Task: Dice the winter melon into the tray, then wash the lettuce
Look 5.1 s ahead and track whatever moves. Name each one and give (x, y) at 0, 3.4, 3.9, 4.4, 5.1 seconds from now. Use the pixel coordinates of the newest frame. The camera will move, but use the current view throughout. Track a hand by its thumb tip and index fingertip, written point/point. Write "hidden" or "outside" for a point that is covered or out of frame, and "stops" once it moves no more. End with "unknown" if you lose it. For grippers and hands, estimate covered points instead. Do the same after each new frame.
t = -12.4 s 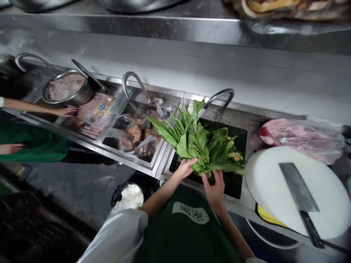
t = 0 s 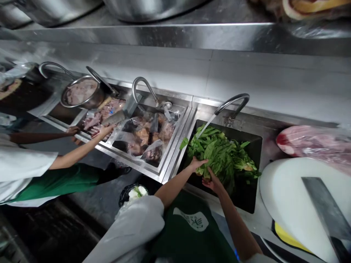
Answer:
bunch of green lettuce: (215, 156) (186, 111) stops
green lettuce head: hidden (217, 156) (229, 154) (257, 148) (173, 128)
left hand: (210, 160)/(198, 157) (189, 180)/(193, 176) (190, 180)/(194, 177) (225, 191)/(231, 185) (178, 132)/(178, 134)

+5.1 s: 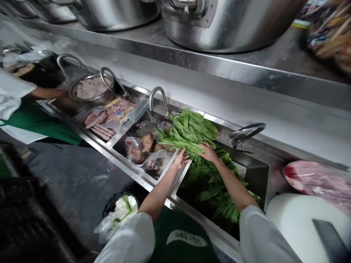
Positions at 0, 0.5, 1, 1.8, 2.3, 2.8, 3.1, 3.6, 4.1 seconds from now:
green lettuce head: (182, 142) (188, 143) (188, 146) (183, 150) (181, 152) stops
single lettuce leaf: hidden hidden hidden hidden hidden (237, 162) (218, 171) (165, 194) (117, 215)
left hand: (187, 147)/(186, 149) (191, 144)/(187, 146) (192, 175)/(188, 172) (182, 156)/(180, 156) (181, 162)/(177, 162) (200, 191)/(200, 188) (220, 202)/(218, 187) unknown
right hand: (200, 155)/(199, 145) (233, 174)/(234, 173) unknown

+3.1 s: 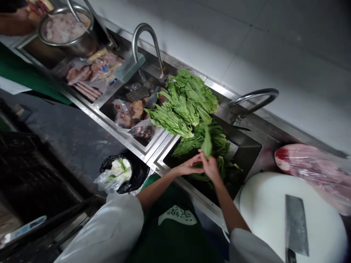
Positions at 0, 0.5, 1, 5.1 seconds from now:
single lettuce leaf: (207, 143) (156, 159) (115, 172) (115, 172)
right hand: (201, 155)/(198, 152) (182, 154)/(180, 147) (184, 157)/(186, 156) (227, 156)/(231, 146)

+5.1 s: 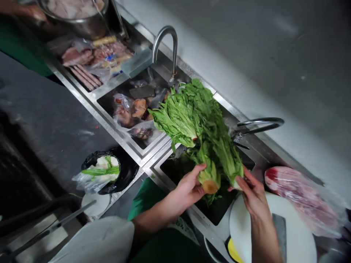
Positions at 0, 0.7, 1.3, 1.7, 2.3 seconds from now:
green lettuce head: (224, 146) (206, 104) (204, 100) stops
right hand: (235, 176)/(237, 165) (214, 124)/(216, 115) (185, 164)/(183, 161) (178, 165)/(179, 162) unknown

